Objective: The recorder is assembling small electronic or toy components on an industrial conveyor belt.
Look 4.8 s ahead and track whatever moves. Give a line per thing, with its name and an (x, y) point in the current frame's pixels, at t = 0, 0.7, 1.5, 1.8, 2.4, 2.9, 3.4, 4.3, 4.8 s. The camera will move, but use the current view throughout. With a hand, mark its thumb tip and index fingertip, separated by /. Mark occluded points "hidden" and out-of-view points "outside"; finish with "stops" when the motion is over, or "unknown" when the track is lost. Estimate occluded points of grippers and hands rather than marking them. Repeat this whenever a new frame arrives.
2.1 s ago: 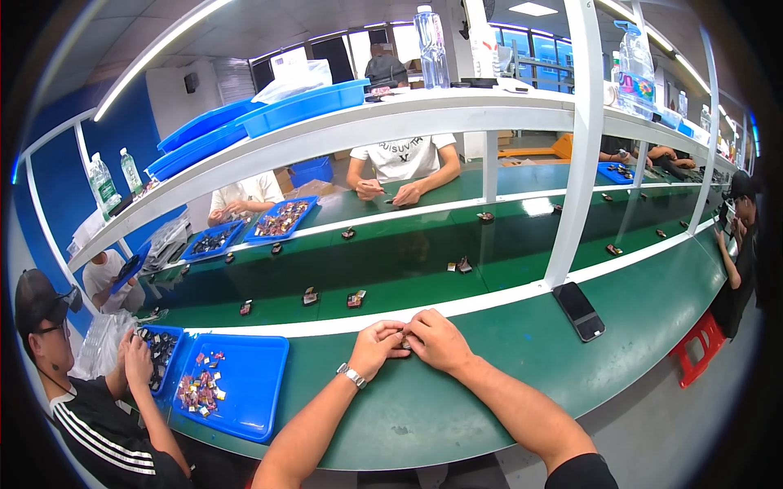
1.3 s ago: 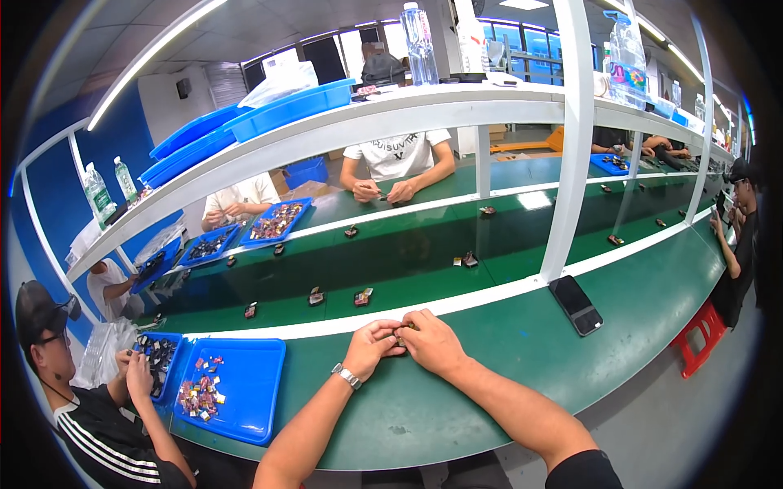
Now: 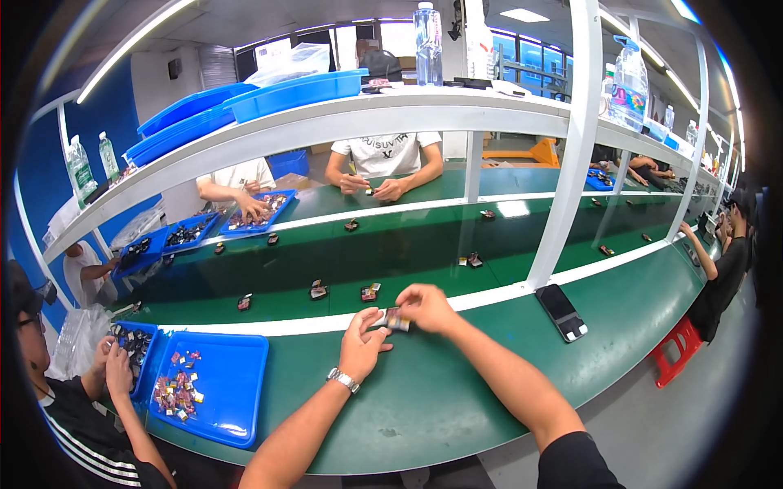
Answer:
small black electronic module: (396, 320) (422, 296) stops
small black electronic module: (472, 260) (473, 257) (374, 344) (360, 337) (353, 342) (362, 346) (373, 344) (387, 350) (394, 344)
small black electronic module: (369, 292) (369, 292) (369, 292) (391, 292) (410, 361) (415, 370) stops
left hand: (383, 330)/(380, 313) (380, 331)/(384, 324) (371, 326)/(385, 325) (364, 322)/(374, 310) (369, 326)/(374, 310) (378, 332)/(382, 318) stops
right hand: (396, 312)/(400, 303) (479, 263)/(493, 253) (400, 333)/(383, 297) (391, 288)/(405, 262) (420, 361)/(416, 336) (394, 339)/(389, 333) stops

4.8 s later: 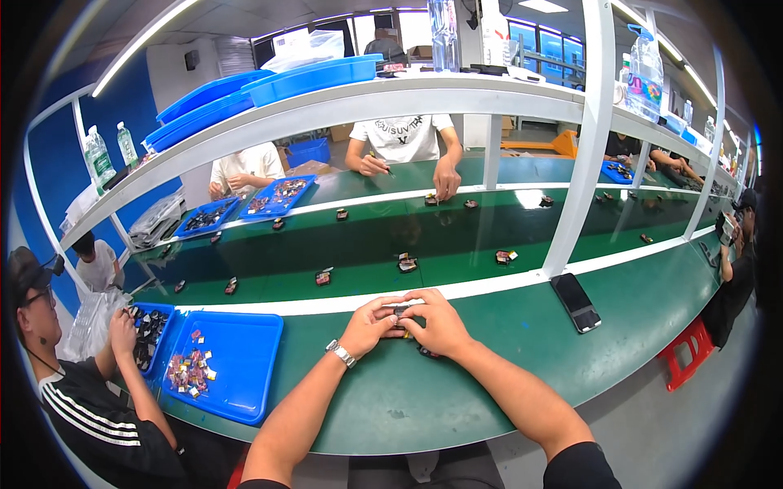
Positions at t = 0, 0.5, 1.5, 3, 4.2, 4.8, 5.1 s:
small black electronic module: (400, 318) (403, 317) (415, 311) (410, 313) (409, 306) (438, 271) (438, 271)
small black electronic module: (406, 263) (406, 263) (406, 263) (406, 263) (406, 263) (406, 263) (467, 256)
right hand: (404, 324)/(405, 319) (401, 321)/(399, 314) (394, 323)/(389, 315) (401, 319)/(402, 312) (394, 321)/(394, 306) (473, 259)/(489, 242) (473, 264)/(487, 241)

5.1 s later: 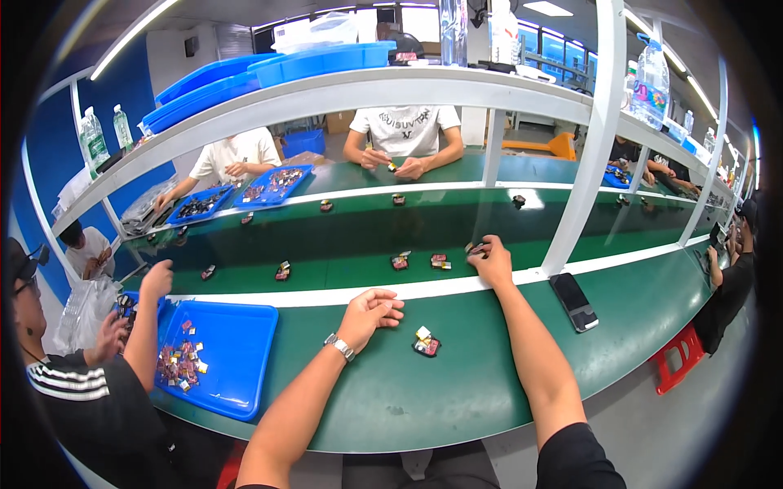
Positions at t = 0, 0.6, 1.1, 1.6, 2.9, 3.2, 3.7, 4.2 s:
small black electronic module: (475, 249) (390, 333) (397, 309) (410, 312) (403, 315) (402, 312) (400, 320) (399, 320)
left hand: (388, 303)/(392, 296) (380, 304)/(395, 305) (381, 297)/(387, 287) (389, 314)/(396, 293) (392, 320)/(399, 303) (392, 317)/(397, 301) stops
right hand: (466, 261)/(481, 238) (401, 329)/(390, 272) (403, 317)/(402, 301) (406, 324)/(402, 315) (401, 322)/(400, 318) (399, 324)/(397, 319) (398, 319)/(396, 315) (397, 317)/(396, 314)

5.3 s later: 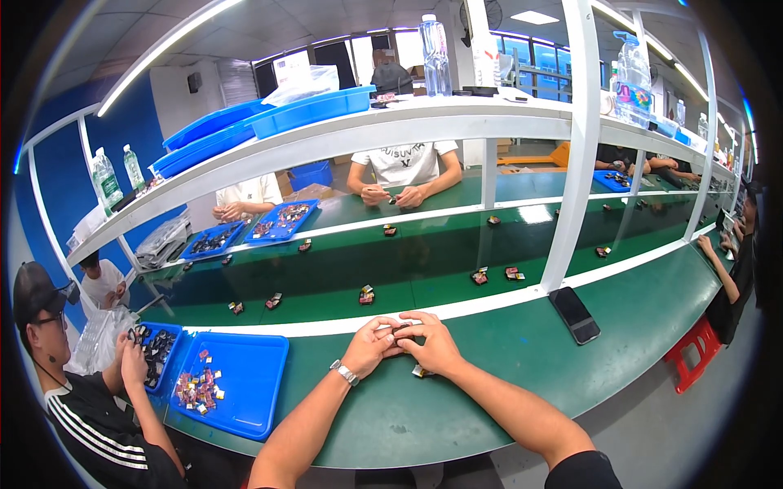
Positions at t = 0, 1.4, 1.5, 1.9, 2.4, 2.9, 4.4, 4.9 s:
small black electronic module: (394, 337) (393, 338) (396, 337) (381, 334) (468, 284) stops
small black electronic module: (480, 276) (480, 276) (480, 276) (480, 276) (480, 276) (493, 270) (369, 340) (376, 343)
right hand: (402, 343)/(397, 335) (398, 336)/(398, 332) (400, 337)/(400, 333) (388, 341)/(389, 326) (450, 281)/(461, 267) (502, 277)/(515, 264) (407, 344)/(406, 340) (406, 344)/(406, 340)

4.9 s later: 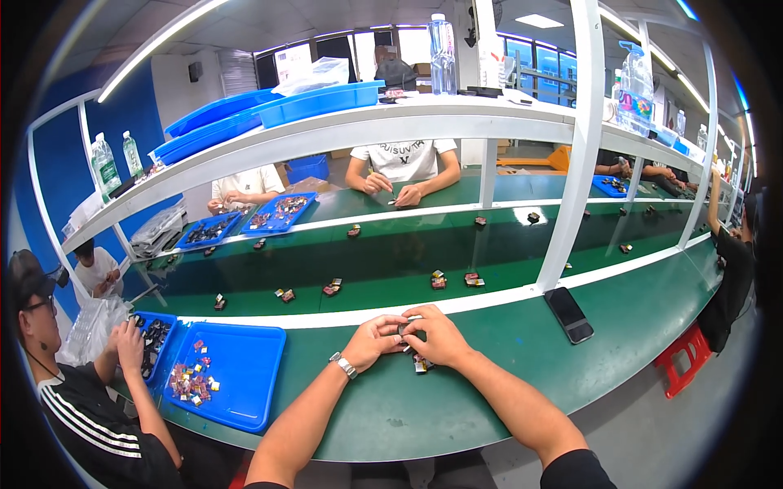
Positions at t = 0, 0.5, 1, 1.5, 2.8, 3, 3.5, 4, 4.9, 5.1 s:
small black electronic module: (403, 331) (411, 331) (409, 332) (412, 330) (411, 327) (409, 326) (414, 326) (421, 325) (455, 280) (455, 280)
small black electronic module: (438, 280) (438, 280) (438, 280) (438, 280) (438, 280) (438, 280) (438, 280) (438, 280) (438, 280) (497, 263)
right hand: (408, 338)/(408, 334) (406, 338)/(406, 334) (404, 338)/(401, 333) (406, 336)/(403, 330) (406, 330)/(404, 325) (405, 332)/(405, 327) (405, 335)/(406, 330) (407, 335)/(405, 327) (495, 276)/(516, 266) (490, 279)/(504, 262)

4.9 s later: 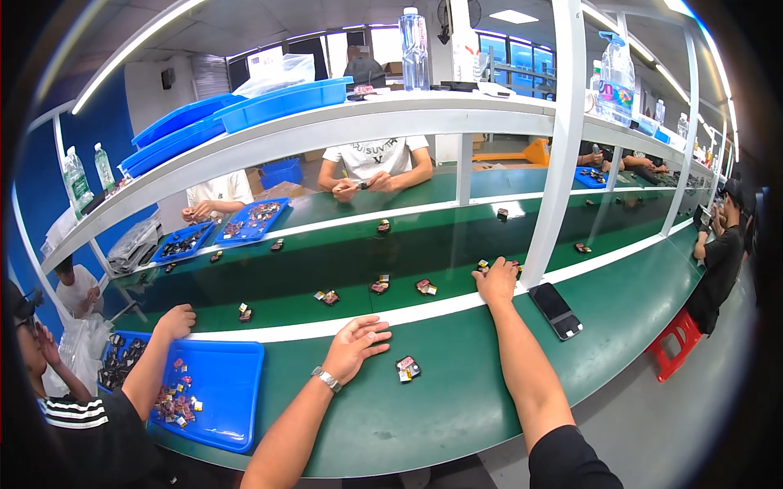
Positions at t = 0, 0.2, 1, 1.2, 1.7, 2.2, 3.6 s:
small black electronic module: (483, 267) (483, 268) (371, 353) (381, 349) (381, 350) (393, 349) (398, 342)
right hand: (478, 275)/(499, 263) (473, 278)/(486, 260) (399, 344)/(384, 331) (400, 346)/(392, 336) (392, 343)/(391, 339) (392, 346)/(391, 342) (387, 343)/(386, 337)

